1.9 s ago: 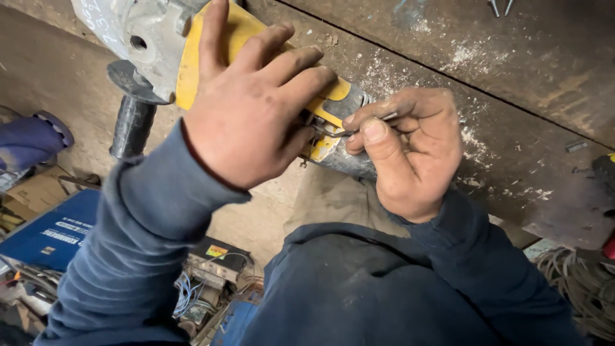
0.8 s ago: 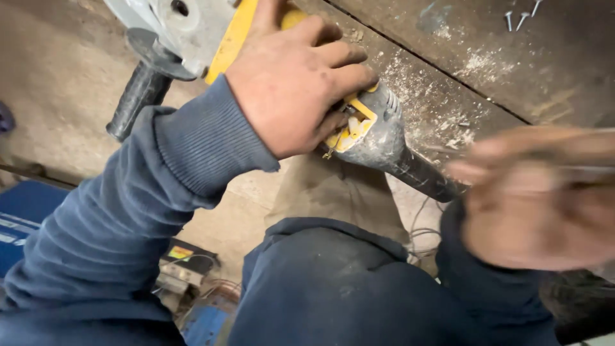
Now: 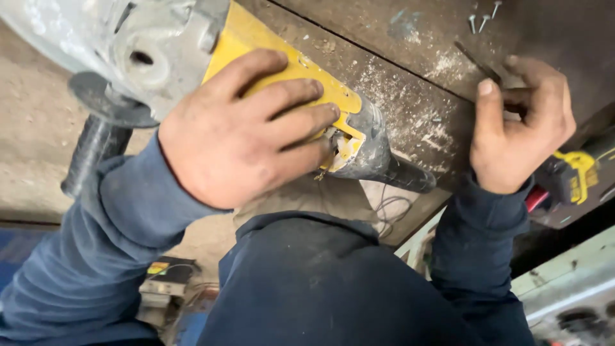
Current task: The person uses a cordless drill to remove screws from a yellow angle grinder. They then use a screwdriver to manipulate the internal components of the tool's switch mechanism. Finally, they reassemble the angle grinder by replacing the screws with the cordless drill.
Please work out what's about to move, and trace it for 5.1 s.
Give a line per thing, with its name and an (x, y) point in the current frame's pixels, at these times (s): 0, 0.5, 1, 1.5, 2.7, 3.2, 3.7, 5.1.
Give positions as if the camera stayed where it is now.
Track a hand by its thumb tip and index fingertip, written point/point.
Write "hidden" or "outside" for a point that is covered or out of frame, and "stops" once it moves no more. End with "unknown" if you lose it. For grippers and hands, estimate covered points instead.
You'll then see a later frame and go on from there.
yellow angle grinder: (252, 82) (259, 38) (253, 30) (255, 31) (255, 41) (256, 36) (255, 43) (243, 51)
metal hex key: (482, 67) (494, 37) stops
left hand: (302, 156)/(324, 139) (308, 135)/(319, 121) (313, 122)/(325, 112) (324, 128)/(333, 120) (324, 138)/(336, 123) (325, 133)/(337, 124) (314, 129)/(323, 127) (309, 135)/(321, 122)
right hand: (492, 97)/(505, 82) (345, 162)/(335, 146) (338, 149)/(349, 130) (340, 152)/(350, 133) (347, 149)/(354, 133) (352, 159)/(348, 138) (347, 148)/(351, 132) (338, 147)/(348, 145)

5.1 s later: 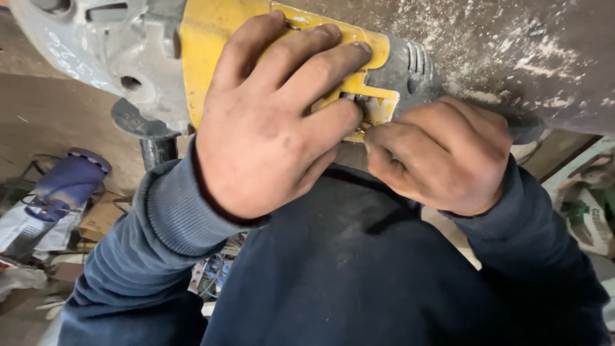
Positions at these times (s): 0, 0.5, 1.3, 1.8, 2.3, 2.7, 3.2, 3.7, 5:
yellow angle grinder: (231, 65) (170, 54) (152, 30) (158, 27) (162, 28) (148, 35) (124, 37) hidden outside
left hand: (330, 132)/(338, 116) (343, 123)/(347, 107) (333, 130)/(342, 107) (337, 132)/(344, 110) (339, 139)/(338, 110) (334, 141)/(342, 105) (338, 130)/(353, 101) (340, 170)/(362, 143) (380, 261)/(374, 251)
right hand: (375, 132)/(383, 130) (367, 134)/(382, 130) (367, 140)/(385, 132) (369, 129)/(384, 129) (360, 133)/(386, 135) (364, 133)/(382, 137) (367, 134)/(384, 132) (372, 155)/(378, 154) (558, 131)/(578, 113)

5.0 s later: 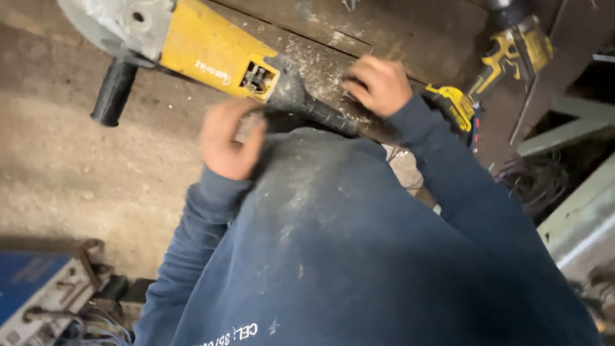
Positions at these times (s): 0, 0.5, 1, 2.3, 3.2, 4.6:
small metal clip: hidden (317, 154) (307, 153) (298, 154) (293, 159) (297, 144)
left hand: (265, 123)/(261, 105) (309, 145)/(314, 148) (299, 151)/(302, 150) (291, 159)/(289, 152) (291, 164)/(288, 157) (287, 147)/(285, 136)
right hand: (344, 88)/(347, 78) (315, 160)/(321, 143) (303, 161)/(314, 142) (302, 155)/(304, 145) (303, 157)/(294, 151) (302, 149)/(307, 140)

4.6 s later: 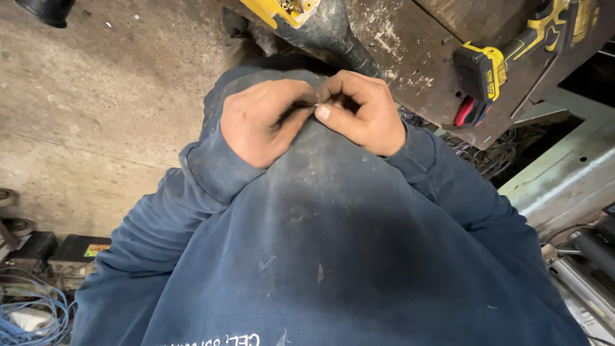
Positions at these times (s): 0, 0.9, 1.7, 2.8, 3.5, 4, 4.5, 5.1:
small metal clip: (316, 105) hidden (291, 6) (289, 9) (289, 10) (291, 17) (288, 18) (286, 19)
left hand: (306, 109)/(308, 94) (314, 116)/(325, 102) (280, 13)/outside (280, 15)/(278, 1) (264, 22)/outside (272, 32)/(283, 11) (278, 25)/(279, 8) (284, 23)/(278, 6)
right hand: (319, 111)/(324, 100) (326, 112)/(326, 104) (301, 15)/(307, 6) (300, 20)/(310, 13) (300, 21)/(307, 6) (303, 21)/(304, 11) (296, 26)/(294, 7) (295, 24)/(296, 9)

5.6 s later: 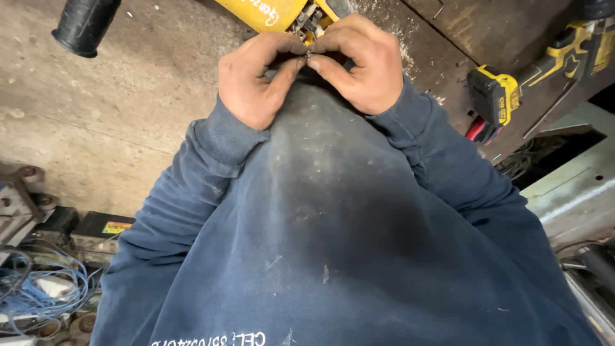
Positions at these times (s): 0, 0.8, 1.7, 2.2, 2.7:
yellow angle grinder: (261, 8) (261, 8) (261, 8) (280, 1) (319, 44)
left hand: (297, 62)/(296, 46) (280, 45)/(277, 36) (278, 44)/(286, 25) (284, 43)/(281, 33) (311, 14)/(310, 8)
right hand: (314, 60)/(319, 45) (308, 58)/(317, 45) (315, 52)/(321, 42) (311, 48)/(318, 37) (309, 40)/(315, 32)

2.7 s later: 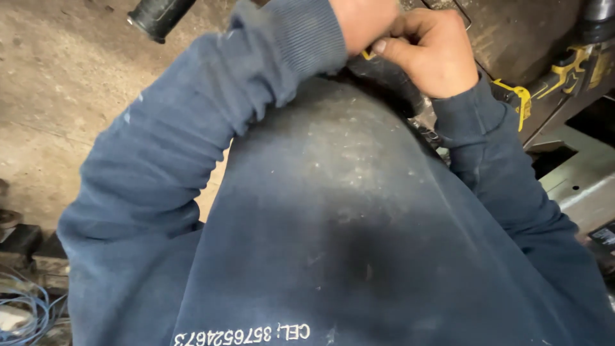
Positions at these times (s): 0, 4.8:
yellow angle grinder: (370, 53) (380, 18)
right hand: (380, 47)/(382, 41) (398, 17)/(411, 8)

